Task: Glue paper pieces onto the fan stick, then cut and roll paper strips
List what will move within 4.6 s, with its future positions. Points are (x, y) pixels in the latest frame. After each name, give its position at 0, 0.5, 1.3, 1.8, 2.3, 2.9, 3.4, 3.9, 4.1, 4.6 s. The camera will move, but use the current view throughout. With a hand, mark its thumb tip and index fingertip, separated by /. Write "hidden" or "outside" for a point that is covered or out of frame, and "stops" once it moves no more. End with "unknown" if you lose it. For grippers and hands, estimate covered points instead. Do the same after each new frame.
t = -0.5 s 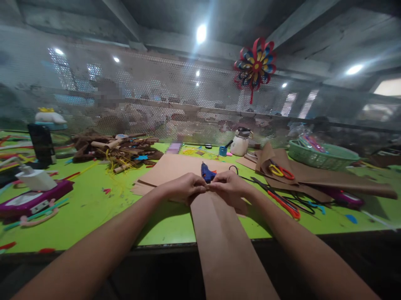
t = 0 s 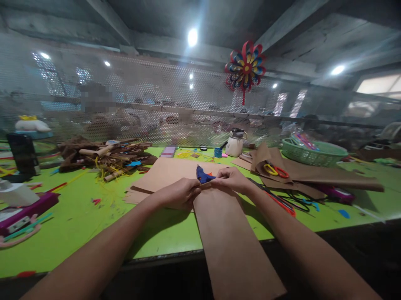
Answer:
long brown paper strip: (229, 233) (233, 228) (227, 226) (217, 225) (216, 234) (215, 242) (216, 245) (201, 248) (200, 249) (204, 245)
left hand: (202, 194)/(199, 196) (205, 190)/(201, 195) (200, 180)/(193, 190) (205, 189)/(204, 197) (191, 170)/(191, 174) (197, 194)/(197, 197) (201, 194)/(201, 198) (202, 196)/(201, 194) (203, 195)/(199, 195) (196, 194)/(198, 196)
right hand: (212, 182)/(218, 185) (218, 176)/(222, 178) (221, 169)/(216, 174) (212, 188)/(207, 186) unknown

